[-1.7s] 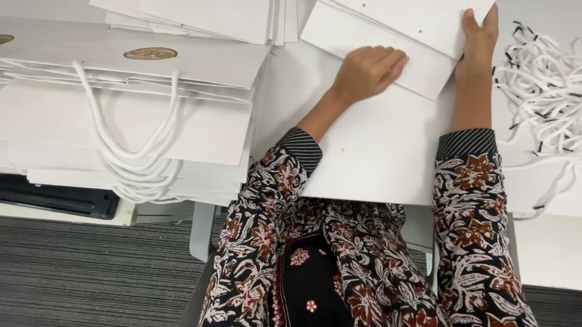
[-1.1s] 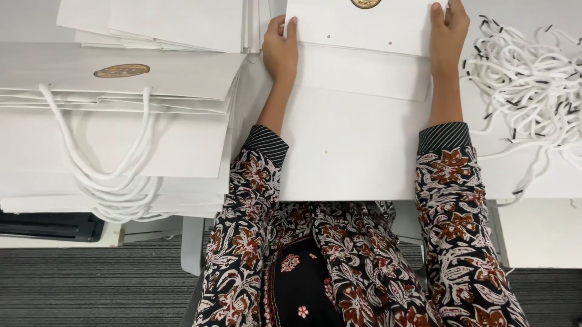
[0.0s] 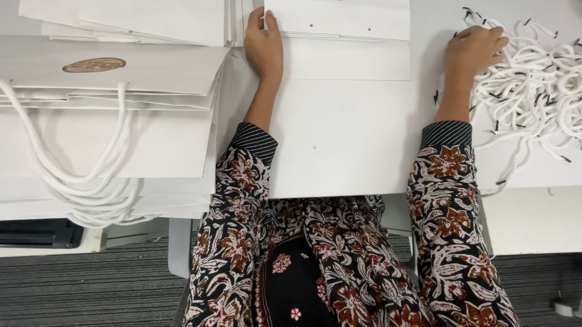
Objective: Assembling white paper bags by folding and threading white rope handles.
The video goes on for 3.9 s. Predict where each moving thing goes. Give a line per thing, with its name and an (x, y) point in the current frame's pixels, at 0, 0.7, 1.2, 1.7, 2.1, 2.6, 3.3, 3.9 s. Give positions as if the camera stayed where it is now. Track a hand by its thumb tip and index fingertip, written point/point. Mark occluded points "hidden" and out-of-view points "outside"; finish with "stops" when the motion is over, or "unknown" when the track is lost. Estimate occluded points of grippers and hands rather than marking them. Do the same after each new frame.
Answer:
white paper bag with gold logo: (338, 16) (341, 19) (339, 16) (336, 16) (329, 17) (328, 15) (330, 24) (333, 22)
white rope handle with black tips: hidden hidden (490, 45) (423, 52) (366, 58) (365, 58) (367, 62) (369, 62)
left hand: (268, 13)/(265, 10) (265, 16)/(265, 10) (264, 16)/(263, 10) (270, 16)/(261, 3) (301, 27)/(295, 4) (309, 35)/(287, 5) (306, 36)/(289, 15) (303, 25)/(290, 15)
right hand: (459, 40)/(461, 38) (461, 43)/(457, 36) outside/(517, 0) unknown

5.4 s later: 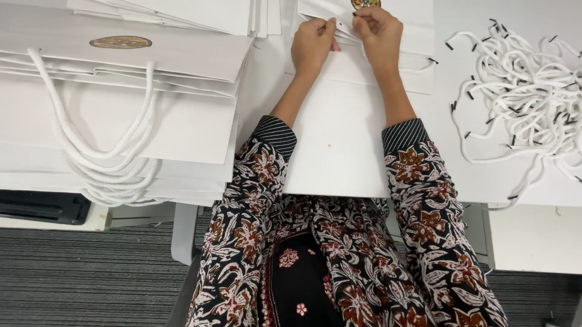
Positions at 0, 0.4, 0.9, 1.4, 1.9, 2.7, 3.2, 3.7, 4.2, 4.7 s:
white paper bag with gold logo: (364, 24) (367, 27) (367, 28) (366, 29) (365, 27) (361, 31) (362, 30) (360, 30) (348, 31) (350, 33)
white rope handle with black tips: (397, 67) (397, 71) (397, 70) (397, 68) (388, 55) (419, 17) (401, 26) (394, 27) (384, 28) (377, 26)
left hand: (333, 20)/(335, 39) (336, 18)/(332, 42) (338, 29)/(342, 31) (337, 27)/(340, 30) (327, 13)/(337, 34) (358, 41)/(359, 38) (369, 60)/(375, 41) (370, 58)/(371, 40) (355, 41)/(362, 32) (359, 46)/(363, 46)
right hand: (353, 21)/(352, 17) (354, 21)/(347, 18) (354, 29)/(343, 7) (352, 25)/(350, 8) (349, 26)/(354, 23) (508, 10)/outside (431, 5)/outside (422, 7)/(415, 12) (398, 28)/(400, 14) (399, 34)/(390, 29)

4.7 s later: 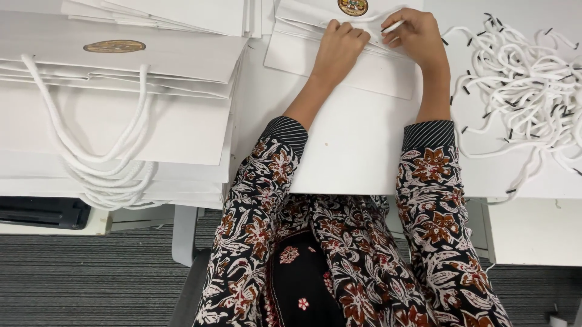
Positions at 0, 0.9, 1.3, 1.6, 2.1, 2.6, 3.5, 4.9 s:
left hand: (357, 40)/(361, 41) (364, 32)/(361, 22) (356, 33)/(359, 37) (358, 33)/(360, 36) (372, 46)/(367, 48) (371, 40)/(369, 45) (372, 40)/(369, 41) (372, 37)/(368, 39)
right hand: (398, 28)/(388, 23) (386, 33)/(379, 28) (378, 35)/(376, 31) (381, 35)/(377, 30) (379, 35)/(374, 30) (382, 41)/(376, 31) (382, 46)/(380, 32) (562, 137)/(508, 126)

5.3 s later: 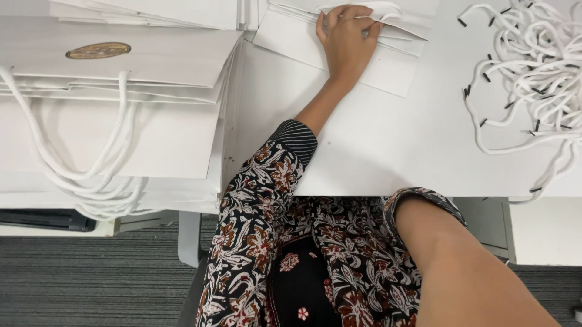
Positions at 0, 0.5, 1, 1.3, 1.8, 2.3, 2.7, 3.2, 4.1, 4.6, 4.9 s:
white rope handle with black tips: (380, 6) (383, 4) (401, 2) (401, 4) (379, 13) (380, 9) (381, 11) (382, 9) outside outside outside
left hand: (380, 25)/(375, 28) (381, 25)/(375, 30) (381, 24)/(377, 25) (381, 24)/(378, 27) (383, 29)/(381, 31) (369, 20)/(367, 20) (380, 32)/(376, 32) (381, 22)/(378, 27) (353, 17)/(354, 6) (349, 30)/(356, 9) (350, 27)/(356, 5)
right hand: (527, 211)/(492, 204) (520, 228)/(496, 224) outside (563, 287)/(524, 286) (382, 37)/(378, 13) (389, 25)/(398, 12) (386, 31)/(390, 22) (384, 28)/(391, 17) (392, 12)/(394, 0) outside outside

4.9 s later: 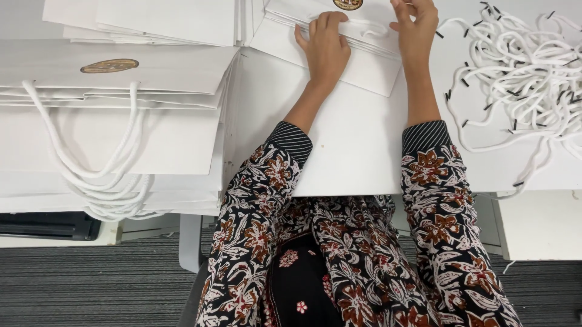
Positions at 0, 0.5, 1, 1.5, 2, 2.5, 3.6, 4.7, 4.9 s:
white paper bag with gold logo: (338, 20) (339, 20) (340, 22) (343, 22) (343, 21) (347, 21) (359, 11) stops
white rope handle with black tips: hidden hidden hidden hidden hidden (411, 38) (410, 29) (406, 23) (408, 23)
left hand: (339, 39)/(344, 18) (328, 25)/(323, 8) (332, 19)/(328, 20) (330, 31)/(337, 25) (295, 20)/outside outside/(278, 3) (332, 27)/(314, 18) (336, 34)/(344, 23) (324, 32)/(338, 15)
right hand: (392, 0)/outside (353, 50)/(358, 28) (439, 35)/(435, 27) (438, 21)/(444, 7) outside (352, 41)/(345, 35) (366, 24)/(356, 21) (352, 31)/(349, 21) (355, 29)/(354, 24)

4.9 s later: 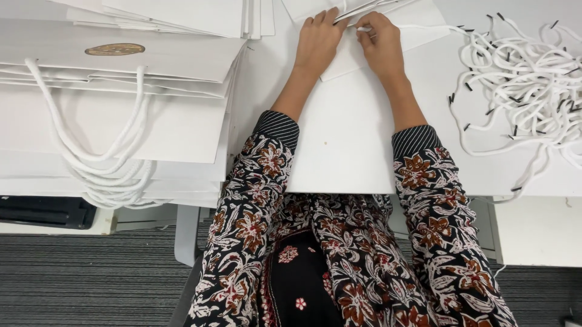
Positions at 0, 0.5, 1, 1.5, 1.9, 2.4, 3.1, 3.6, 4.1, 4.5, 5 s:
white paper bag with gold logo: (362, 16) (365, 18) (369, 19) (369, 21) (369, 22) (371, 24) stops
white rope handle with black tips: (414, 26) (412, 35) (409, 32) (408, 34) (407, 33) (409, 34) (409, 35) (408, 38) (413, 41) (409, 37) (408, 40)
left hand: (330, 32)/(344, 15) (327, 24)/(336, 17) (333, 29)/(339, 21) stops
right hand: (360, 31)/(359, 25) (351, 31)/(358, 31) (349, 27)/(355, 30) (351, 27)/(356, 32) (348, 31)/(354, 34) (354, 26)/(357, 28) (356, 26)/(360, 29) (350, 32)/(357, 34) (361, 26)/(366, 28) (348, 30)/(354, 32) (353, 31)/(356, 35)

